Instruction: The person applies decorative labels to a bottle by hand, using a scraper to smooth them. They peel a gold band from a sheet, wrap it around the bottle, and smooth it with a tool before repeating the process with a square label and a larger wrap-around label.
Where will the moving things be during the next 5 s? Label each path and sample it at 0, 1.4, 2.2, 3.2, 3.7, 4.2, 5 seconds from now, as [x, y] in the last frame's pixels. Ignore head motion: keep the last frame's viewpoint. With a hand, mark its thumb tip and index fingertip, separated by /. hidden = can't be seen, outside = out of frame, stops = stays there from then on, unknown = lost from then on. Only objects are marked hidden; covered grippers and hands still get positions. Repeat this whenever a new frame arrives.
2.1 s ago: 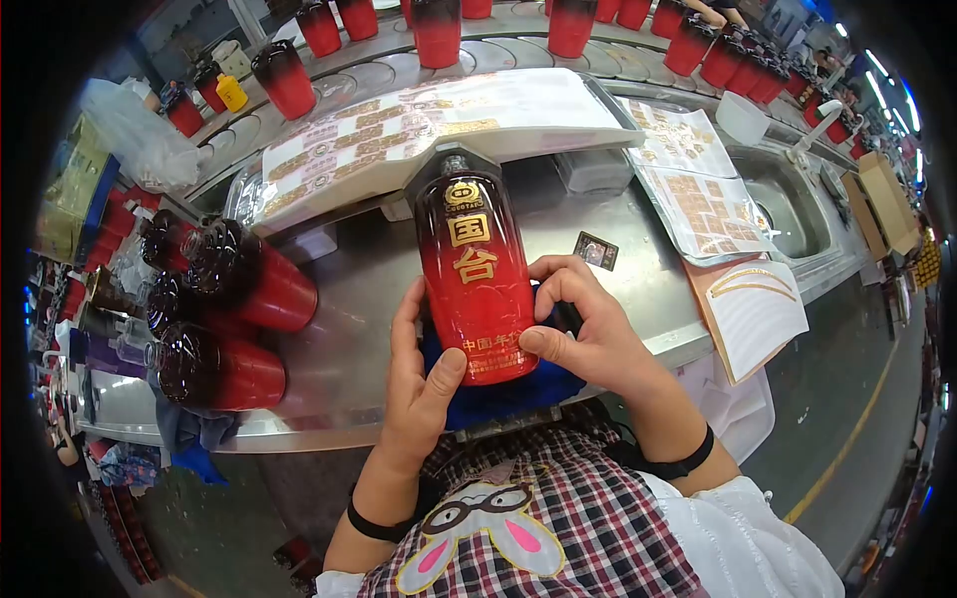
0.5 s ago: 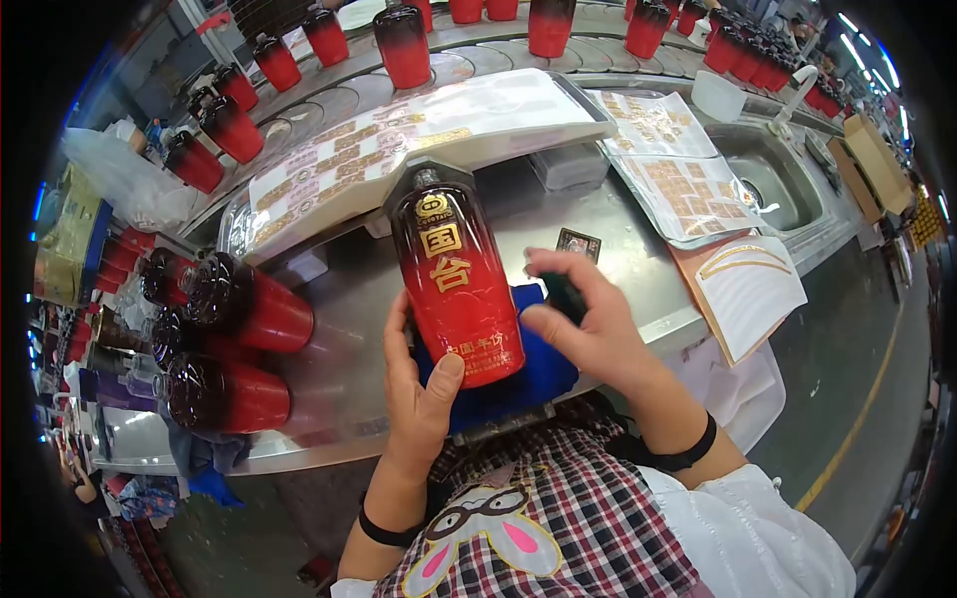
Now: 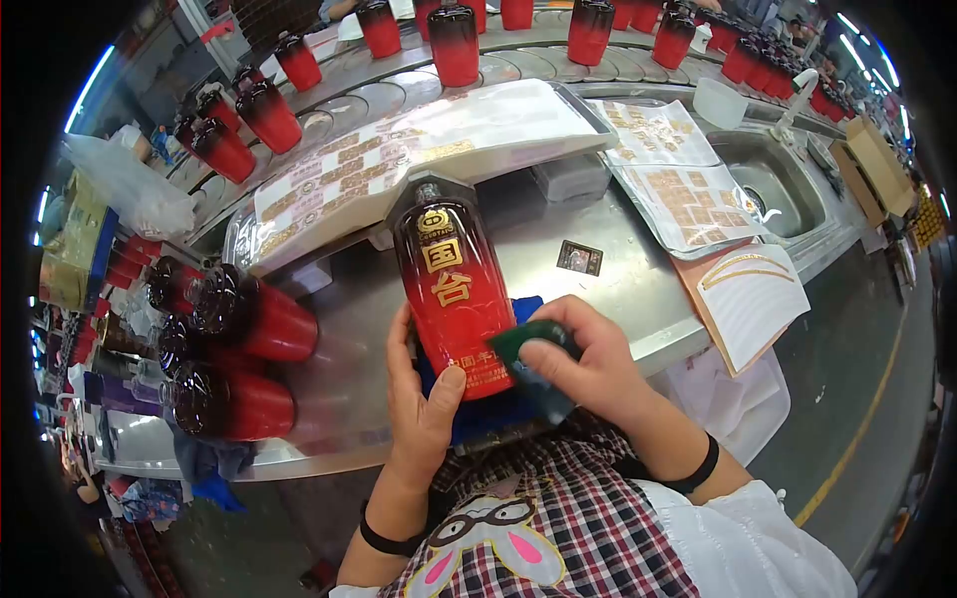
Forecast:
dark green scraper: [534, 363] [467, 419] [540, 352] [549, 325] [554, 311] [561, 345] [552, 352]
left hand: [458, 366]/[410, 303] [482, 396]/[410, 331] [487, 422]/[454, 363] [457, 368]/[407, 301] [503, 401]/[406, 313] [454, 355]/[489, 338] [471, 350]/[477, 328]
right hand: [526, 353]/[529, 328] [505, 434]/[485, 422] [531, 330]/[535, 327] [495, 362]/[507, 265] [536, 326]/[532, 266] [553, 332]/[555, 314] [541, 341]/[542, 321]

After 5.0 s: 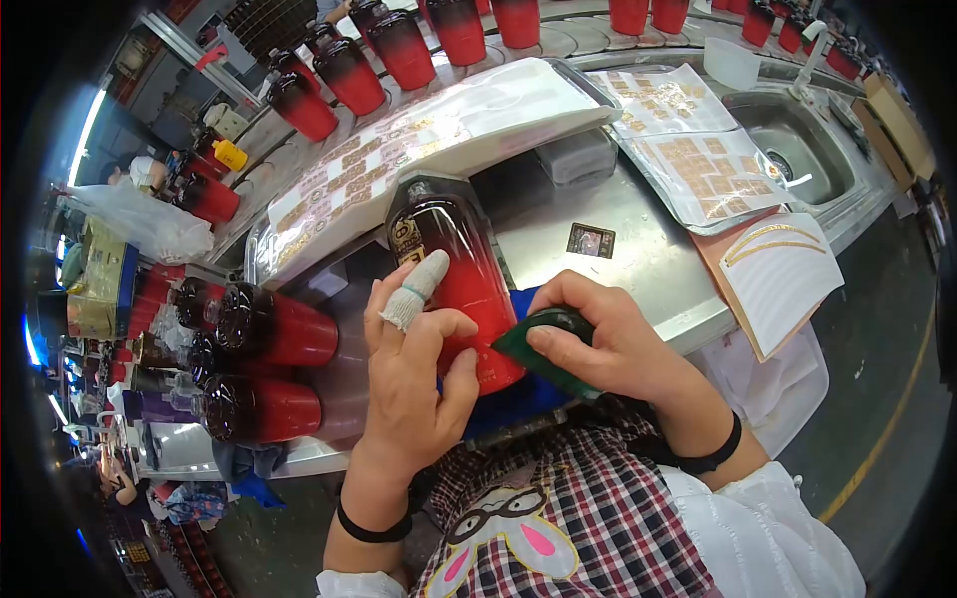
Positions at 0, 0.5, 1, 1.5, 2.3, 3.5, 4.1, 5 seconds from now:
left hand: [463, 350]/[465, 330] [483, 344]/[466, 310] [465, 356]/[452, 306] [445, 364]/[424, 304] [481, 353]/[436, 291] [431, 384]/[405, 320] [455, 370]/[407, 314] [482, 396]/[406, 328]
right hand: [534, 339]/[537, 317] [526, 340]/[527, 320] [526, 347]/[527, 327] [526, 349]/[528, 327] [520, 352]/[525, 329] [561, 381]/[508, 353] [544, 383]/[488, 365] [556, 376]/[506, 349]

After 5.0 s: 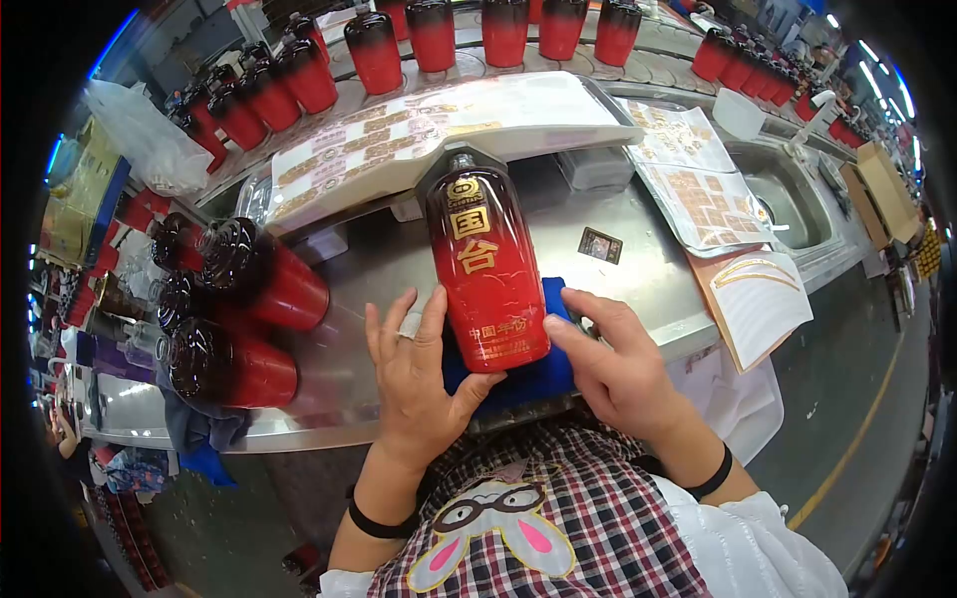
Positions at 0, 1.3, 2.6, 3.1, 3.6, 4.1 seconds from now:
dark green scraper: [588, 327] [636, 284] hidden hidden hidden hidden
left hand: [503, 372]/[437, 290] [501, 368]/[436, 292] [495, 378]/[447, 290] stops
right hand: [579, 357]/[548, 320] [640, 276]/[632, 247] [631, 185]/[607, 164] [633, 189]/[626, 177] [544, 81]/[511, 89] [532, 108]/[499, 112]

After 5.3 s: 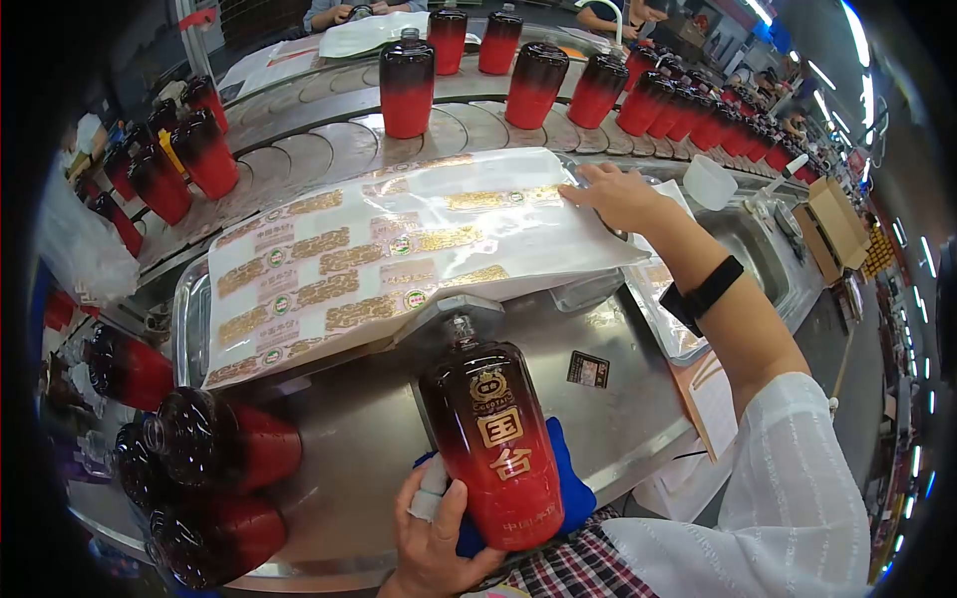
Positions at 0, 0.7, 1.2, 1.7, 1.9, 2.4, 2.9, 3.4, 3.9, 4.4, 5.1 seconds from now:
gold band label with green emblem: [511, 197] [528, 195] [535, 193] [543, 192] [557, 184] [590, 469] [508, 530] [499, 533] [510, 485] [511, 475] [507, 473]
left hand: [503, 538]/[459, 480] [506, 536]/[460, 477] [505, 535]/[458, 479] [507, 536]/[453, 477] [512, 564]/[430, 485] [600, 531]/[611, 476] [490, 569]/[496, 543] [468, 571]/[480, 542] [445, 524]/[454, 517] [453, 512]/[458, 506] [457, 507]/[464, 502]
right hand: [585, 204]/[564, 194] [596, 199]/[567, 192] [578, 175]/[594, 192] [592, 168]/[596, 169] [598, 154]/[602, 150] [741, 528]/[752, 535] [601, 537]/[595, 521] [561, 560]/[556, 542] [595, 469]/[601, 461] [585, 453]/[593, 447] [578, 451]/[587, 443]

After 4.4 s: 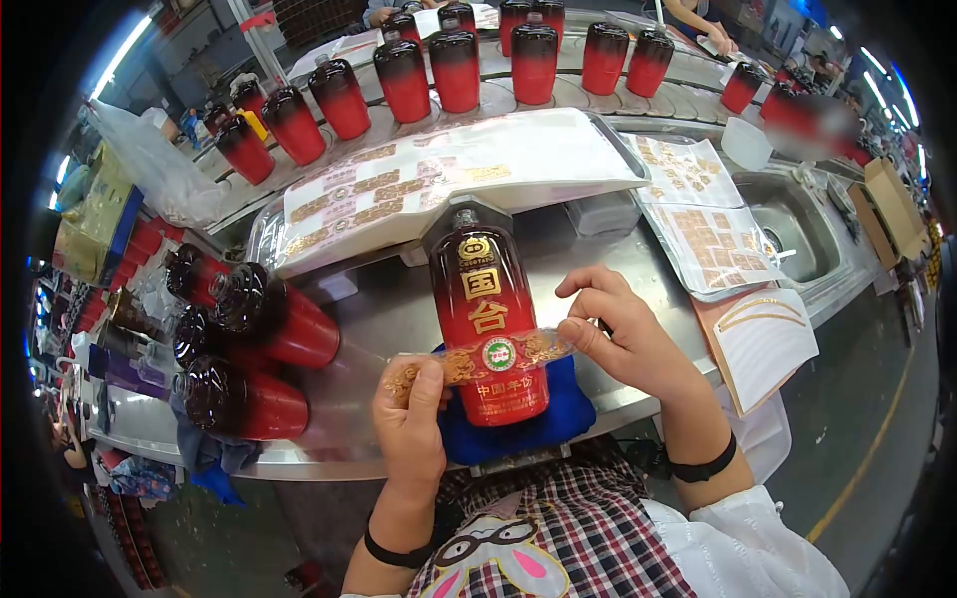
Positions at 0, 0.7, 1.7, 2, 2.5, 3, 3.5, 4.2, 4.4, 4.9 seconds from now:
dark green scraper: hidden hidden hidden hidden [594, 328] [559, 332] [548, 334] [545, 334] [549, 337] [558, 351]
gold band label with green emblem: [498, 354] [496, 354] [496, 354] [497, 355] [497, 354] [496, 354] [499, 353] [498, 354] [499, 353] [478, 358]
left hand: [430, 364]/[439, 366] [437, 365]/[447, 367] [439, 363]/[448, 360] [439, 363]/[448, 360] [440, 362]/[448, 362] [442, 361]/[448, 369] [440, 361]/[442, 365] [501, 426]/[436, 363] [510, 422]/[442, 356] [523, 415]/[449, 336]
right hand: [562, 332]/[576, 335] [556, 330]/[571, 331] [551, 334]/[566, 328] [552, 336]/[565, 329] [553, 334]/[562, 325] [514, 348]/[529, 283] [506, 352]/[528, 284] [506, 351]/[528, 285] [506, 350]/[528, 284] [532, 371]/[542, 295]

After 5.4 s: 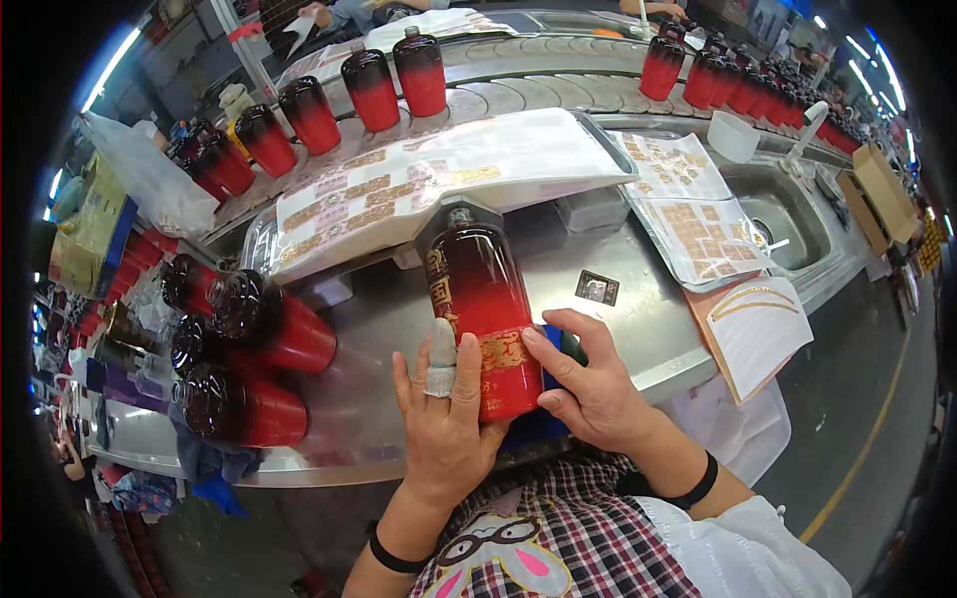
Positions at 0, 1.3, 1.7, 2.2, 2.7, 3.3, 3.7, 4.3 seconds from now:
dark green scraper: [571, 350] [563, 360] [576, 316] [551, 340] [571, 310] [542, 314] [535, 345] [546, 345]
gold band label with green emblem: [496, 351] [508, 346] [504, 349] [505, 349] [496, 344] [490, 352] [469, 358] [486, 352]
left hand: [517, 408]/[466, 333] [497, 407]/[511, 349] [516, 404]/[496, 339] [497, 409]/[487, 339] [521, 399]/[558, 349] [509, 411]/[445, 337] [511, 410]/[430, 331] [523, 416]/[436, 330]
right hand: [533, 399]/[525, 336] [555, 338]/[551, 322] [559, 337]/[569, 304] [546, 322]/[542, 312] [559, 317]/[569, 291] [540, 318]/[537, 289] [528, 334]/[527, 314] [561, 367]/[556, 340]

